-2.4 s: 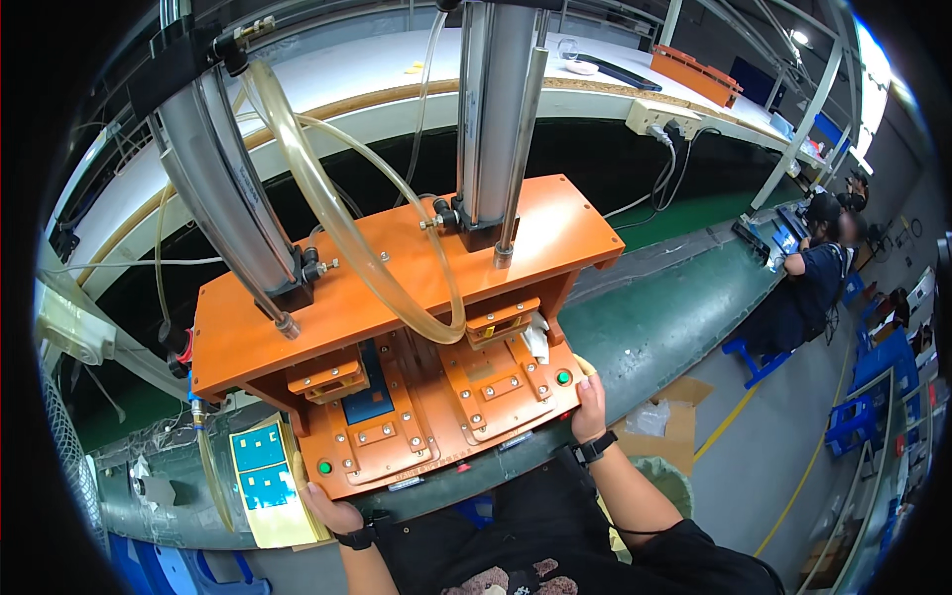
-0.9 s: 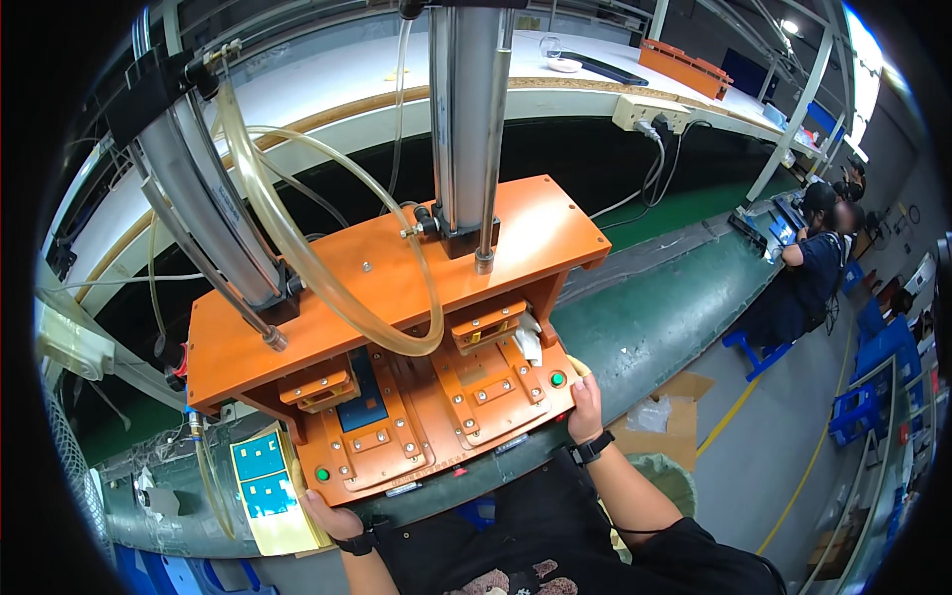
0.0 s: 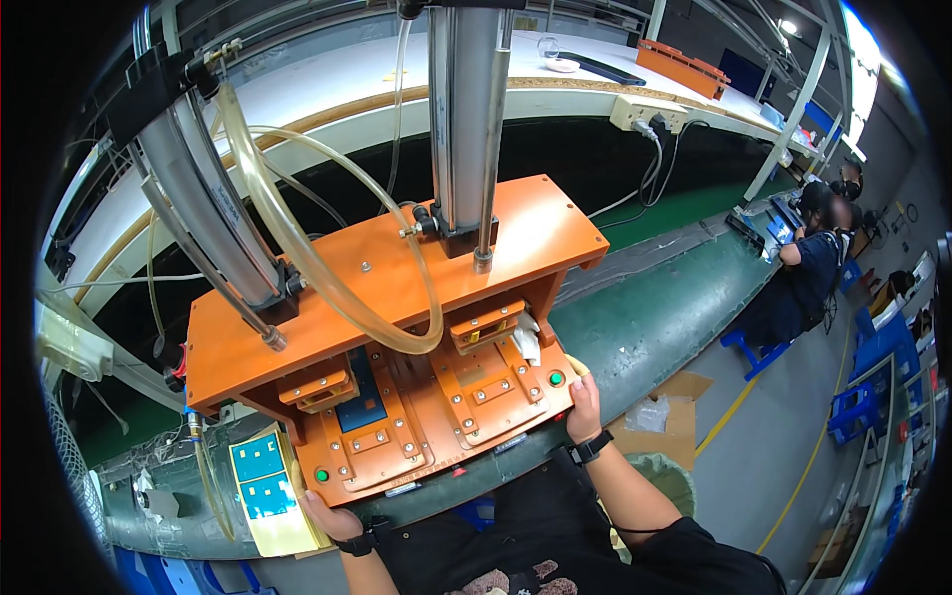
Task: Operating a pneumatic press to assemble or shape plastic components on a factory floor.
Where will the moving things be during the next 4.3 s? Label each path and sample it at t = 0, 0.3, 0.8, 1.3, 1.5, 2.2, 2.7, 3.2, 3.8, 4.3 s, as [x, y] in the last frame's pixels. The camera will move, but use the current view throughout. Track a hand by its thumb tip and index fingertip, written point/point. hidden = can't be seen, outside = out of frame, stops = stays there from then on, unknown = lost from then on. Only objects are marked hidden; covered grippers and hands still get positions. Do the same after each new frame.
white earbud charging case: [561, 65] [561, 65] [561, 65] [561, 65] [561, 65] [561, 65] [564, 72] [639, 125] [600, 371] [600, 366]
left hand: [304, 492]/[302, 467] [299, 492]/[301, 467] [303, 478]/[303, 460] [309, 464]/[304, 443] [310, 468]/[303, 446] [305, 490]/[297, 463] [307, 490]/[303, 463] [305, 490]/[297, 466] [298, 486]/[295, 462] [324, 509]/[305, 493]
right hand: [575, 380]/[564, 356] [571, 380]/[561, 356] [565, 381]/[557, 357] [563, 380]/[557, 360] [561, 381]/[554, 362] [655, 157]/[665, 133] [548, 76]/[585, 49] [621, 139]/[637, 108] [586, 380]/[609, 356] [602, 380]/[625, 360]

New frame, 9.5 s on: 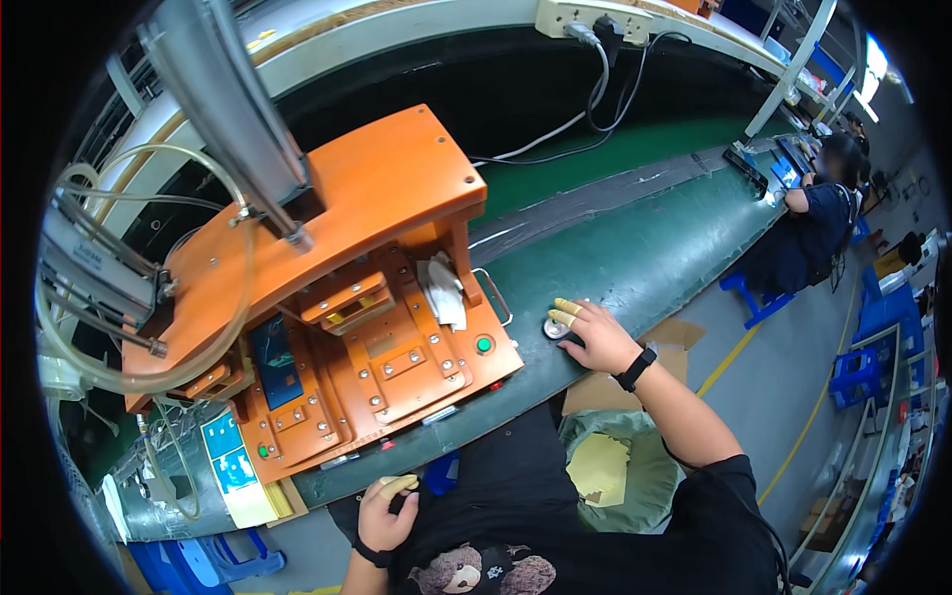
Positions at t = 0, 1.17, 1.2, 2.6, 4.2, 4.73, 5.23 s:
white earbud charging case: [556, 327] [515, 27] [504, 12] hidden hidden outside outside
left hand: [414, 497]/[412, 482] [273, 455]/[258, 441] [273, 455]/[259, 441] [269, 456]/[258, 432] [278, 457]/[272, 439] [254, 458]/[248, 433] [253, 461]/[245, 434]
right hand: [564, 348]/[555, 314] [521, 47]/[533, 13] [508, 31]/[520, 1] [507, 331]/[507, 304] [528, 338]/[518, 314] [504, 336]/[498, 308] [503, 337]/[497, 308]

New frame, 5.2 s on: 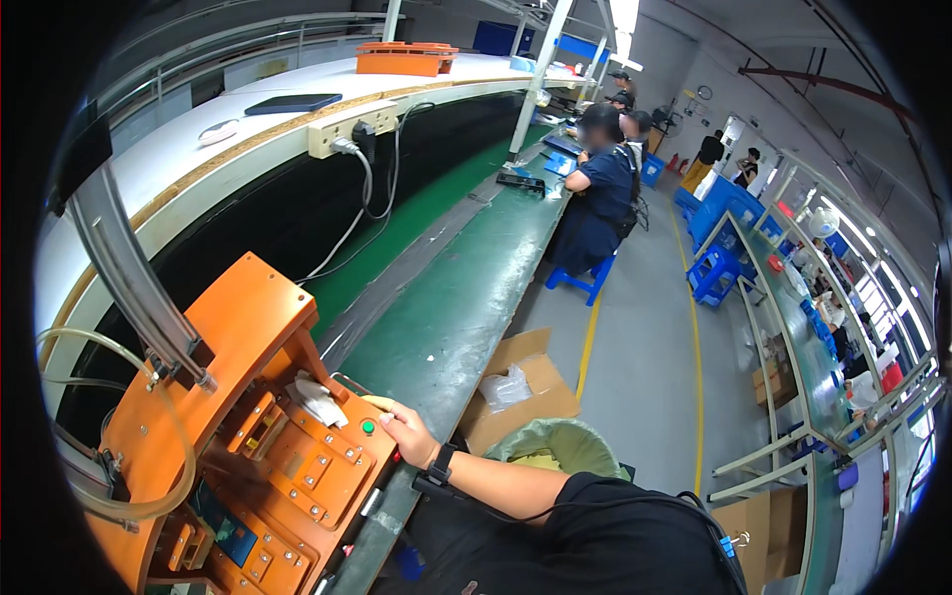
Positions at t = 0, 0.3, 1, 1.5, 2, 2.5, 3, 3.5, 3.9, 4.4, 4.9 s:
right hand: [381, 417]/[364, 398] [381, 417]/[364, 400] [385, 417]/[368, 400] [389, 416]/[371, 396] [399, 406]/[380, 388] stops

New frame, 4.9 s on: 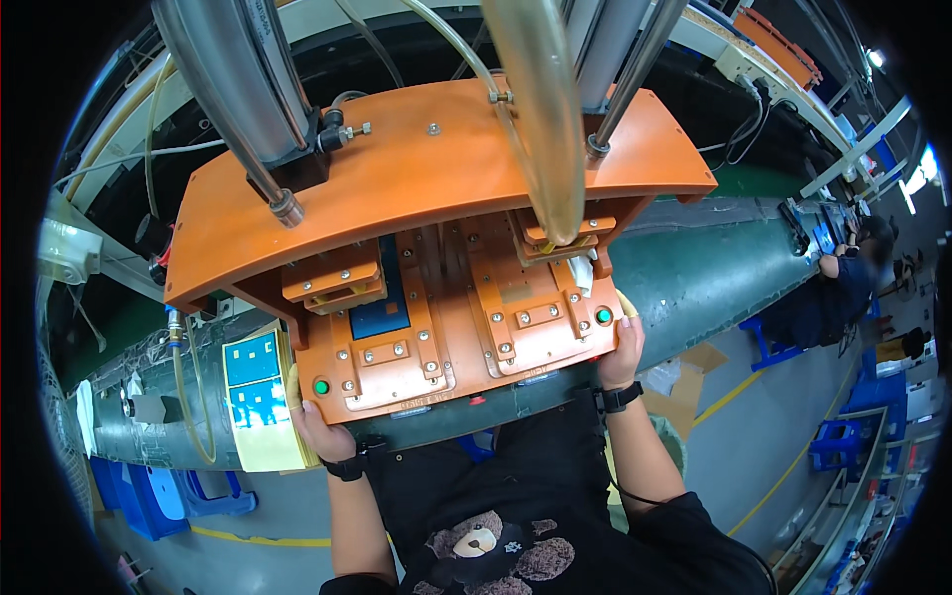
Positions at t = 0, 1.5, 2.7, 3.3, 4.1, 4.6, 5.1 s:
right hand: [624, 318]/[613, 291] [636, 317]/[621, 292] [652, 326]/[621, 299] [643, 325]/[618, 300] [629, 329]/[611, 306] stops

